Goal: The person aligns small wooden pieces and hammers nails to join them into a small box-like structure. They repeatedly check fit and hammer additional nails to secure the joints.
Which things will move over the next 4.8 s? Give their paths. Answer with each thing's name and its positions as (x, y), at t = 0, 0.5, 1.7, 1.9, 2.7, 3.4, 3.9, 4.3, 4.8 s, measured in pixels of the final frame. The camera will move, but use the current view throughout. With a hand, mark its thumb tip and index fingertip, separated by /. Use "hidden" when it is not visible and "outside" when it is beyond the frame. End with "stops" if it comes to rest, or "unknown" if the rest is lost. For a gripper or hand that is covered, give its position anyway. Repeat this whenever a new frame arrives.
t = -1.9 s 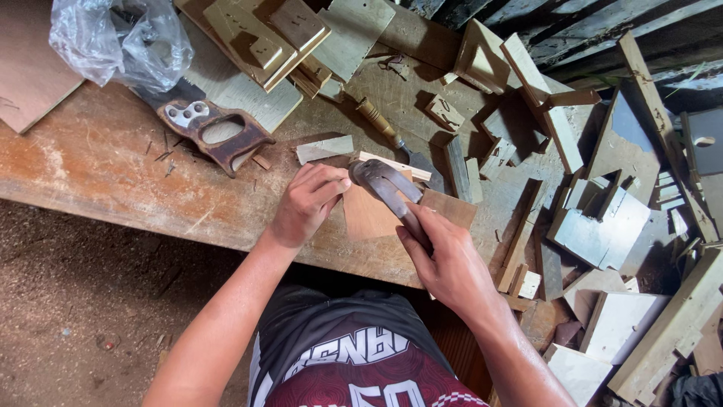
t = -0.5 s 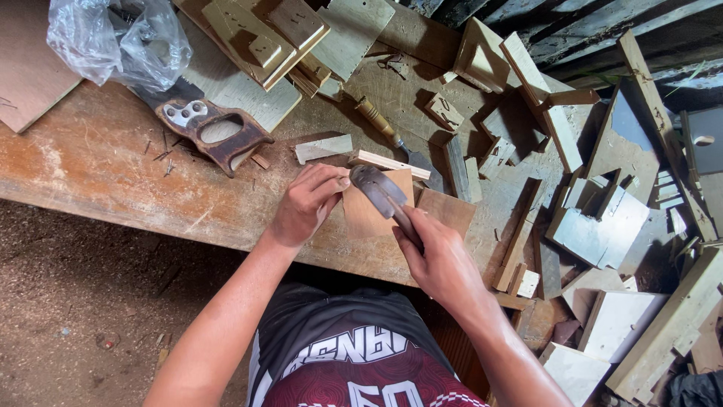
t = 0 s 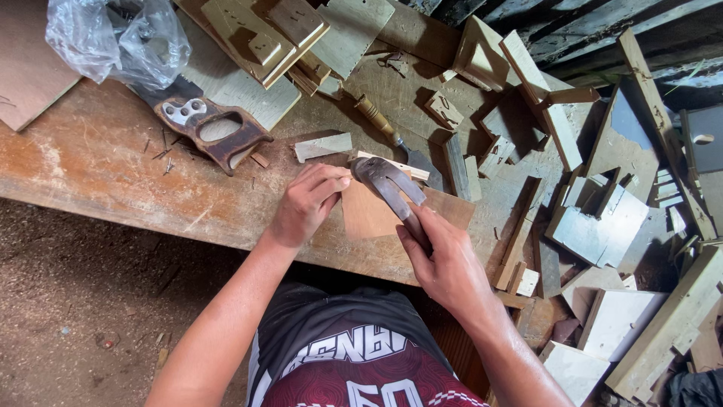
claw hammer with wooden handle: (407, 210) (402, 212) (407, 204) (413, 201) (401, 202) (397, 182) (399, 179) (409, 187) (427, 212)
reddish square plywood panel: (374, 208) (375, 208) (376, 209) (375, 206) (372, 205) (376, 211) (377, 212) (379, 220) (379, 228)
yellowish grained plywood square: hidden hidden hidden hidden hidden (368, 176) (371, 178) (374, 186) (377, 193)
left hand: (347, 190)/(348, 182) (345, 189)/(350, 182) (344, 190)/(345, 182) (345, 190)/(346, 183) (342, 185)/(344, 177) (339, 195)/(345, 187) (335, 195)/(348, 183) (353, 197)/(354, 193) (353, 205)/(353, 203)
right hand: (402, 234)/(405, 212) (399, 231)/(402, 210) (398, 218)/(414, 216) (405, 221)/(416, 211) (392, 215)/(406, 214) (386, 190)/(393, 172) (390, 188)/(397, 172) (394, 192)/(405, 179) (406, 209)/(415, 197)

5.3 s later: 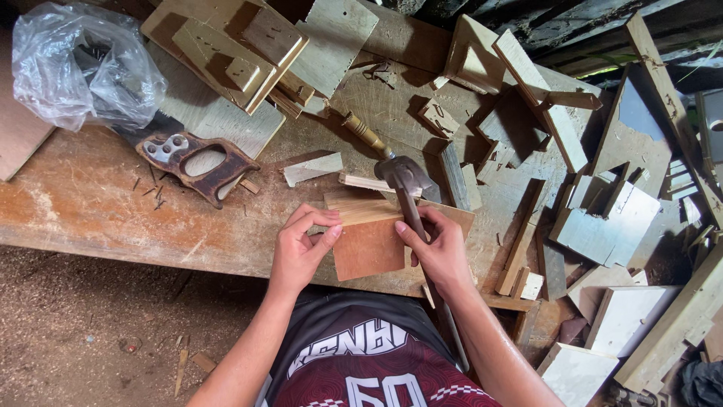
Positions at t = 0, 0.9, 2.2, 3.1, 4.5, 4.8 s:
reddish square plywood panel: (368, 249) (363, 250) (365, 250) (363, 250) (349, 261) (351, 259)
yellowish grained plywood square: (364, 209) (362, 219) (363, 216) (361, 216) (346, 226) (349, 225)
left hand: (340, 229)/(341, 226) (335, 239)/(334, 227) (335, 239)/(334, 227) (334, 239)/(333, 230) (315, 231)/(317, 227) (319, 229)/(320, 229)
right hand: (396, 226)/(401, 218) (393, 234)/(398, 217) (395, 226)/(399, 210) (393, 225)/(399, 211) (378, 228)/(386, 217) (381, 228)/(388, 217)

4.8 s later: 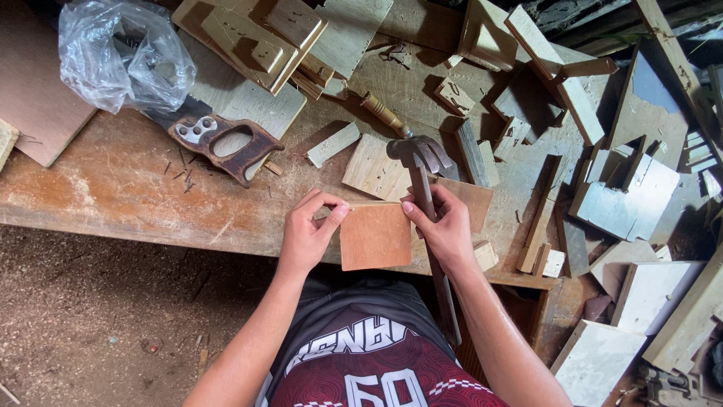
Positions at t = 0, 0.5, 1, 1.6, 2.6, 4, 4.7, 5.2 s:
claw hammer with wooden handle: (429, 215) (427, 215) (424, 216) (423, 216) (413, 233) (404, 192) (390, 192) (385, 196)
reddish square plywood panel: (375, 236) (374, 236) (374, 237) (369, 236) (347, 227) (355, 214) (334, 189) (333, 155)
left hand: (345, 207)/(346, 208) (345, 206)/(346, 210) (344, 207)/(347, 209) (343, 204)/(348, 204) (358, 185)/(356, 185) (298, 184)/(297, 186) (348, 233)/(287, 197) (329, 205)/(319, 179)
right hand: (403, 206)/(409, 197) (402, 205)/(408, 197) (402, 205)/(406, 195) (400, 207)/(403, 199) (383, 222)/(393, 215) (377, 201)/(379, 160) (359, 187)/(374, 158) (352, 178)/(375, 158)

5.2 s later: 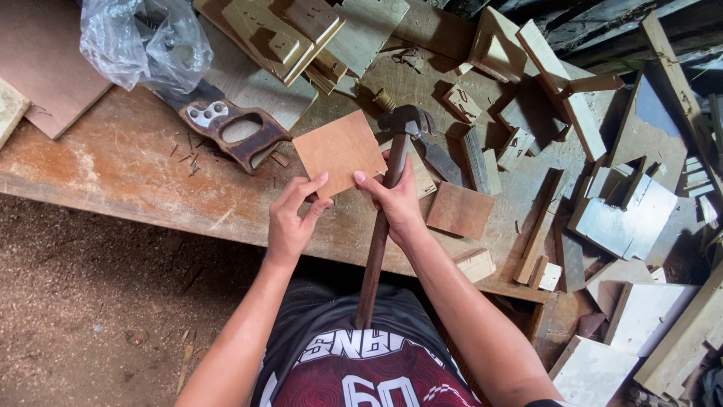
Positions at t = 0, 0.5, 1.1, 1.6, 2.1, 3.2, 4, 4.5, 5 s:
claw hammer with wooden handle: (387, 198) (406, 191) (407, 181) (417, 188) (421, 187) (417, 189) (415, 196) stops
reddish square plywood panel: (340, 154) (343, 153) (330, 144) (354, 140) (356, 140) (355, 140) (353, 145) stops
left hand: (333, 202)/(324, 176) (327, 187)/(324, 156) (319, 177)/(320, 160) (332, 170)/(325, 146) (330, 169)/(328, 148) (328, 173)/(327, 153) (327, 180)/(325, 163) (327, 182)/(326, 164) (321, 177)/(326, 164)
right hand: (356, 178)/(380, 160) (375, 179)/(388, 155) (387, 144)/(389, 140) (387, 163)/(408, 145) (387, 168)/(410, 146) (384, 168)/(405, 146) (382, 174)/(403, 150) stops

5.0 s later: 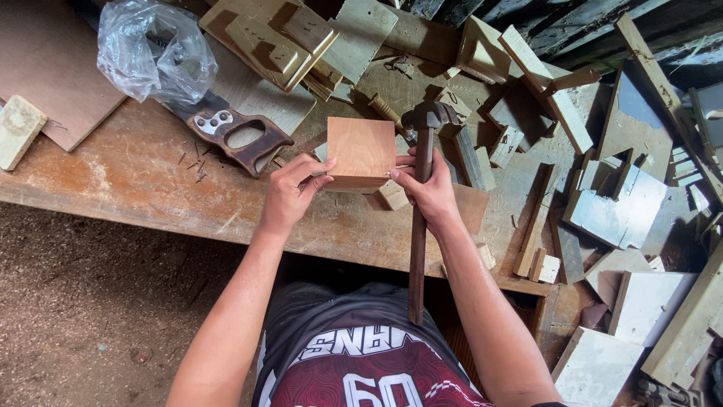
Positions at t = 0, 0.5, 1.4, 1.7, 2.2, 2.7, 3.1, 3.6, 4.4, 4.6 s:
claw hammer with wooden handle: (421, 194) (421, 193) (423, 198) (423, 200) (423, 201) (423, 202) (457, 222) (446, 252) (456, 253) (443, 245)
reddish square plywood panel: (361, 147) (362, 148) (365, 153) (365, 155) (365, 157) (366, 158) (365, 161) stops
left hand: (332, 178)/(337, 165) (334, 180)/(336, 167) (366, 194)/(375, 177) (366, 195)/(375, 179) (364, 196)/(375, 182) (361, 199)/(378, 183) (361, 201)/(378, 188) (357, 200)/(375, 192) stops
right hand: (391, 173)/(410, 153) (390, 175)/(409, 153) (391, 180)/(411, 155) (392, 187)/(410, 160) (392, 190)/(409, 162) (392, 191)/(409, 162) (434, 214)/(438, 203) (419, 266)/(419, 239) (436, 274)/(437, 245) (432, 261)/(435, 238)

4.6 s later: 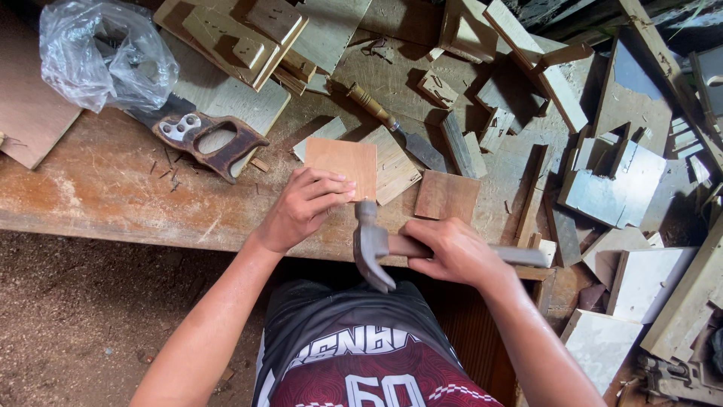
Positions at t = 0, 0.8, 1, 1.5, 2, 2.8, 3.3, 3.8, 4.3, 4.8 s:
claw hammer with wooden handle: (427, 248) (421, 206) (427, 214) (411, 220) (401, 232) (397, 228) (408, 220) (407, 230) (418, 226) (424, 221)
reddish square plywood panel: (341, 170) (315, 159) (281, 155) (293, 185) (308, 178) (308, 182) (307, 183) (326, 196) (345, 197) (355, 193)
yellowish grained plywood square: hidden (338, 185) (335, 137) stops
left hand: (339, 206)/(350, 197) (325, 169)/(333, 157) (283, 169)/(293, 158) (295, 207)/(301, 198) (318, 195)/(319, 181) (332, 212)/(301, 151) (332, 215)/(302, 156) (345, 238)/(303, 210) (356, 247)/(305, 209) (367, 244)/(319, 203)
right hand: (416, 265)/(418, 241) (397, 201)/(396, 194) (402, 209)/(399, 200) (391, 222)/(386, 213) (377, 231)/(373, 222) (368, 224)/(369, 212) (370, 213)/(387, 228) (370, 212)/(380, 200) (385, 216)/(399, 201) (395, 211)/(405, 205)

